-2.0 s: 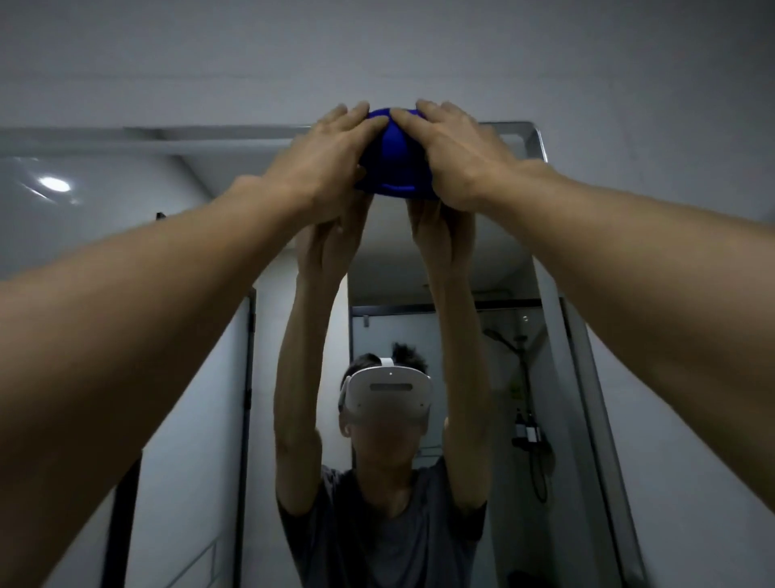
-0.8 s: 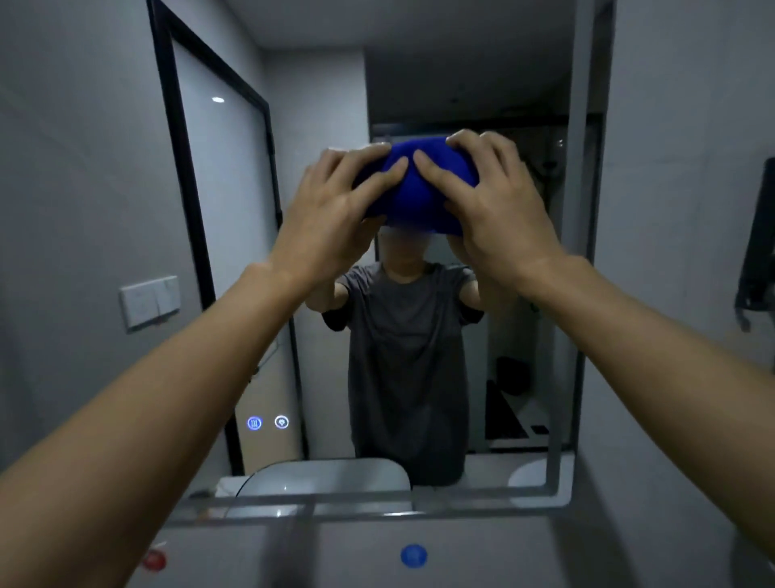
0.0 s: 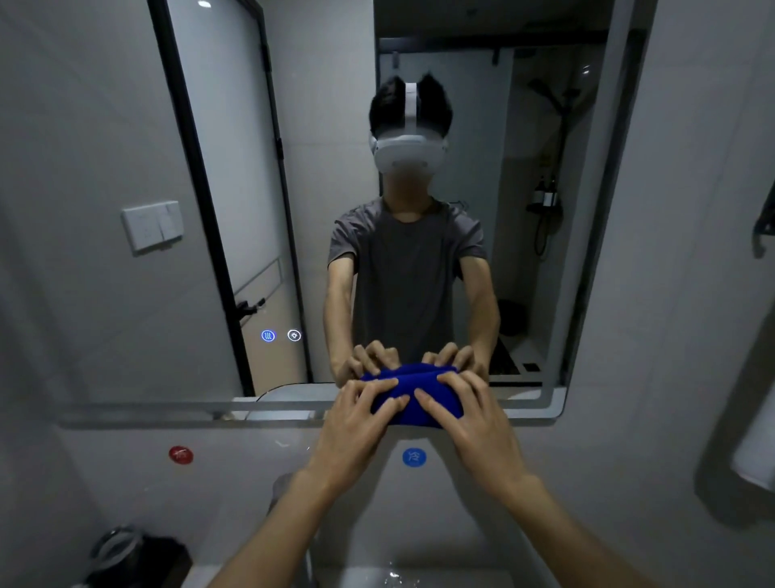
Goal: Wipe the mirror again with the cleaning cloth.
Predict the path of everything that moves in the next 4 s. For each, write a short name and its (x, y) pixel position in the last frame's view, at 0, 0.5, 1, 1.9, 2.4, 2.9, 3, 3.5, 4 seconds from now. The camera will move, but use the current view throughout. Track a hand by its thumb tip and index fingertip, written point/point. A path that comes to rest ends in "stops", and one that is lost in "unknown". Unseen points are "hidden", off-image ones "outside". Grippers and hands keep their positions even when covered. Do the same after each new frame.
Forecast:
blue cleaning cloth: (413, 396) (376, 413) (356, 293) outside outside outside outside (375, 301) (336, 418)
left hand: (393, 425)/(400, 397) (356, 450)/(365, 414) (328, 321)/(343, 282) outside outside outside (292, 40)/outside (339, 322)/(352, 296) (315, 437)/(322, 415)
right hand: (448, 441)/(424, 386) (412, 471)/(386, 406) (392, 318)/(371, 275) outside outside outside (367, 37)/outside (423, 325)/(392, 275) (362, 466)/(349, 407)

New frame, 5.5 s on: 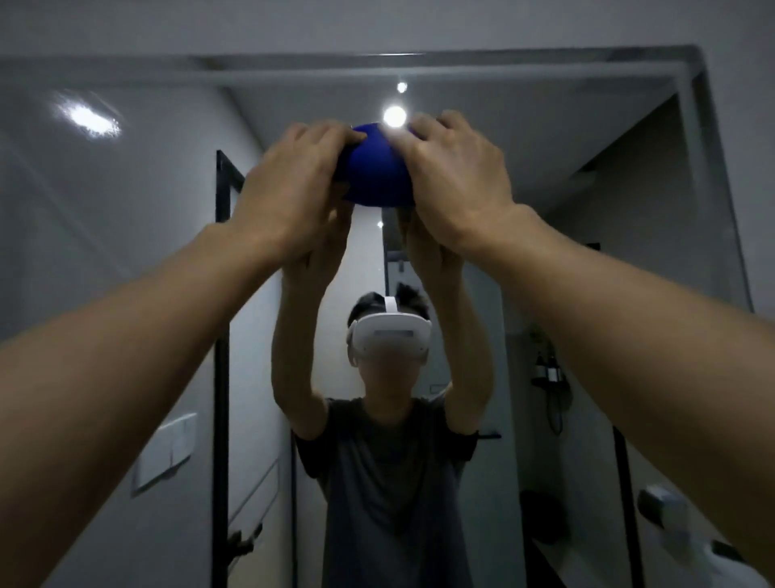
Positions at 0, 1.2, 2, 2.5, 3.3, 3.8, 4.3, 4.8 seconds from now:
blue cleaning cloth: (375, 165) (360, 145) (317, 550) outside (280, 528) (275, 247) (279, 117) (280, 67)
left hand: (342, 185)/(354, 130) (319, 172)/(332, 110) outside/(282, 542) outside (228, 565)/(257, 506) (235, 282)/(242, 218) (239, 134)/(244, 57) (238, 87)/(252, 25)
right hand: (401, 178)/(388, 110) (382, 172)/(371, 93) (385, 586)/(338, 519) outside (335, 570)/(307, 494) (311, 291)/(293, 210) (303, 132)/(283, 54) (302, 82)/(286, 20)

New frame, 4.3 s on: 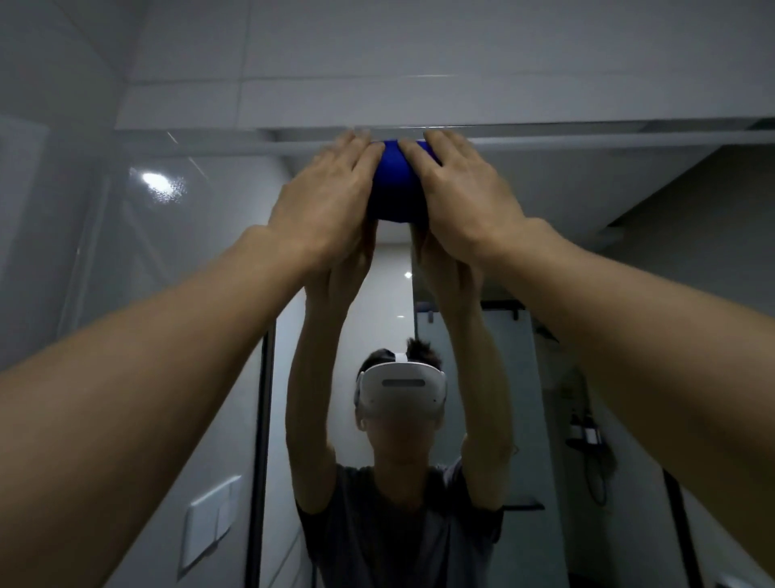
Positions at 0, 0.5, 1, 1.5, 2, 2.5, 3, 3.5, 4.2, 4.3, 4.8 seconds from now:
blue cleaning cloth: (398, 182) (395, 137) (397, 227) (404, 531) outside outside outside (286, 437) (303, 164) (304, 152) (300, 167)
left hand: (359, 198)/(374, 130) (356, 155)/(375, 102) (359, 251)/(369, 187) (342, 569)/(356, 495) outside outside outside (235, 488)/(256, 414) (263, 182)/(282, 130) (264, 169)/(286, 116) (270, 195)/(284, 118)
right hand: (421, 195)/(410, 126) (417, 150)/(405, 97) (421, 253)/(415, 181) (452, 555)/(424, 481) outside outside outside (340, 471)/(320, 397) (328, 176)/(310, 116) (329, 167)/(312, 107) (318, 184)/(306, 116)

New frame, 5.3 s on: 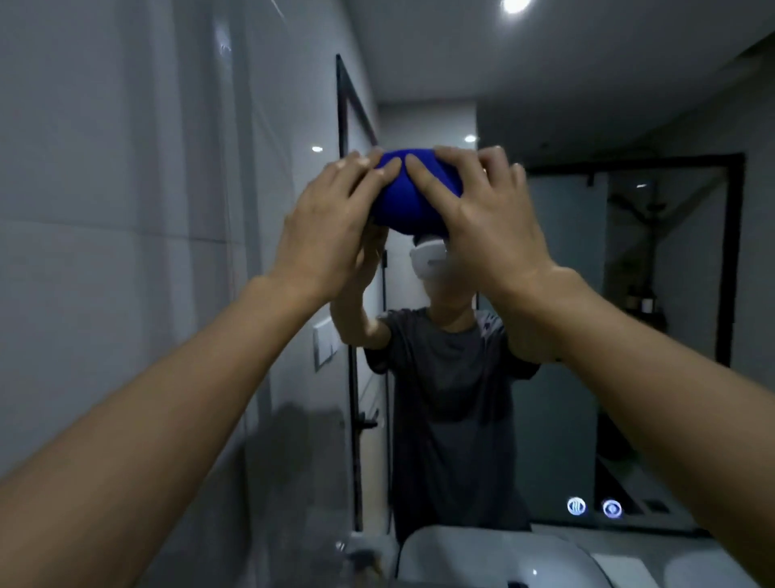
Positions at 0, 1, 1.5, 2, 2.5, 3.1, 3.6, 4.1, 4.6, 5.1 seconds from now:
blue cleaning cloth: (412, 192) (396, 587) (303, 587) (287, 377) (276, 135) outside outside (377, 131) (386, 339) (389, 517)
left hand: (369, 224)/(385, 164) outside/(385, 585) outside/(291, 577) (261, 420)/(272, 358) (240, 160)/(246, 81) outside outside (341, 167)/(352, 100) (347, 377)/(363, 323) (355, 584)/(372, 502)
right hand: (445, 227)/(423, 157) outside/(410, 567) outside/(311, 571) (316, 387)/(299, 352) (309, 161)/(275, 80) outside outside (411, 160)/(390, 88) (431, 363)/(402, 312) (429, 563)/(405, 501)

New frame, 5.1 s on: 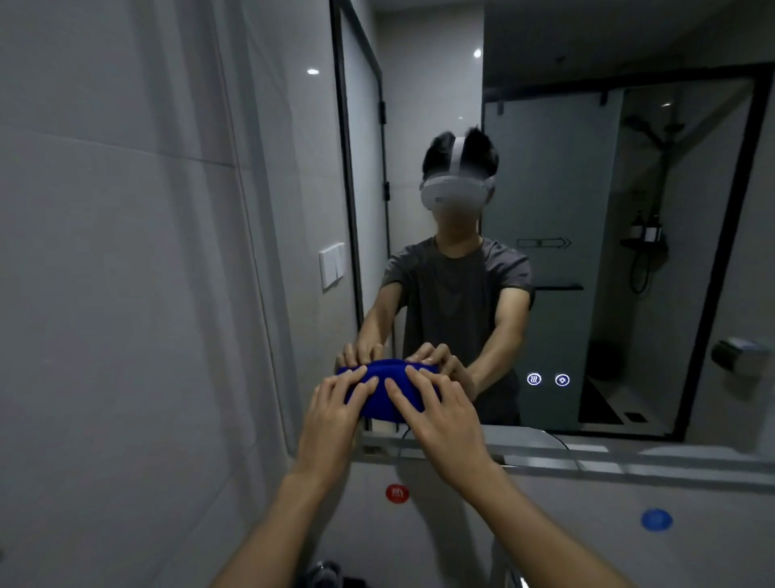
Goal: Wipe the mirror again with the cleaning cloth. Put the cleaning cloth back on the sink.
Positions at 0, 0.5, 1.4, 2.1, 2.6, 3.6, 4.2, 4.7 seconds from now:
blue cleaning cloth: (386, 392) (410, 474) outside outside outside outside outside outside
left hand: (361, 438)/(373, 379) (389, 528)/(403, 472) outside outside outside outside outside outside
right hand: (418, 423)/(399, 379) (437, 533)/(421, 480) outside outside outside outside outside outside

